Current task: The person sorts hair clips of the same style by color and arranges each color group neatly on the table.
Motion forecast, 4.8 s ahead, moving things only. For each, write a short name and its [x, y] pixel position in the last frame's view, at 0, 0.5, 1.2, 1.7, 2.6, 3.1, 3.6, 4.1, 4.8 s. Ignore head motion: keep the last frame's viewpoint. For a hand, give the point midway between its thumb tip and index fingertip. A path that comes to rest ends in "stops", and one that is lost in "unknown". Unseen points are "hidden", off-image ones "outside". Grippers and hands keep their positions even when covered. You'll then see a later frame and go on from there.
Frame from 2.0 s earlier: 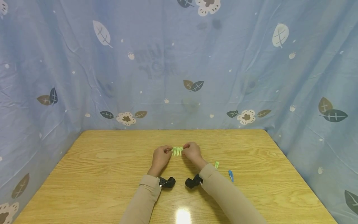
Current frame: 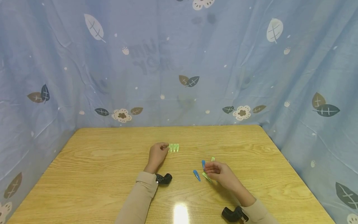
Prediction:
light green snap hair clip: [206, 176] [205, 176] [203, 173] [203, 173] [198, 163] [189, 153] [183, 147] stops
right hand: [207, 171] [207, 173] [204, 175] [204, 173] [198, 162] [190, 152] [183, 145] stops

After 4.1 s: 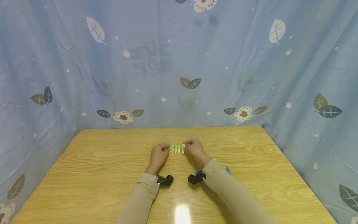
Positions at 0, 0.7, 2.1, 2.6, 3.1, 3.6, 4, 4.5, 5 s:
right hand: [184, 147] [184, 148] [187, 148] [198, 150] [211, 155] [217, 159] [218, 162] [215, 163] [215, 164]

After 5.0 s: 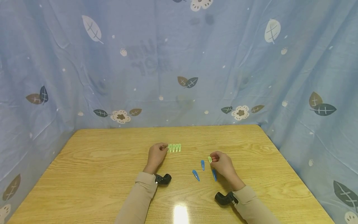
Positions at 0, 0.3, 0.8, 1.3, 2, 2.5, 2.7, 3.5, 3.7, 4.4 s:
light green snap hair clip: [210, 160] [209, 160] [209, 160] [208, 158] [198, 154] [188, 148] [186, 147] [183, 147] stops
right hand: [213, 162] [212, 161] [212, 160] [211, 158] [200, 154] [190, 149] [187, 147] [185, 147] stops

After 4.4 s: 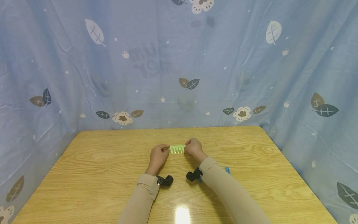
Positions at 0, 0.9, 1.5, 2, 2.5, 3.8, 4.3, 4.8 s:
left hand: [171, 149] [171, 149] [171, 148] [179, 149] [196, 163] [199, 177] stops
right hand: [186, 149] [193, 146] [197, 149] [208, 155] [223, 160] [232, 170] stops

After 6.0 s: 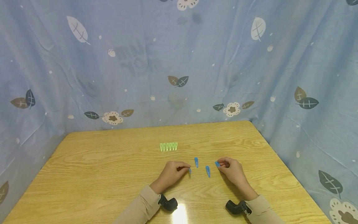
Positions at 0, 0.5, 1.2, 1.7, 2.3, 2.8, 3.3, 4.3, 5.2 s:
blue snap hair clip: [190, 171] [187, 167] [180, 161] [165, 157] [161, 156] stops
blue snap hair clip: [217, 164] [218, 164] [218, 164] [218, 164] [217, 164] [217, 164] [217, 164] [216, 164] [202, 160]
left hand: [190, 169] [189, 166] [181, 161] [167, 158] [163, 157] stops
right hand: [220, 166] [220, 166] [220, 166] [220, 166] [220, 166] [220, 166] [220, 166] [219, 165] [204, 161]

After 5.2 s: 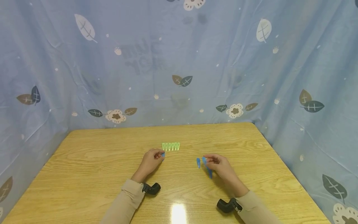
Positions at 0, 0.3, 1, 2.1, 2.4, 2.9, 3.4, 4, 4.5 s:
blue snap hair clip: [204, 161] [195, 158] [175, 156] [167, 153] stops
right hand: [206, 162] [196, 159] [177, 157] [169, 155] [169, 155] [173, 156] [184, 157] [201, 161] [211, 167]

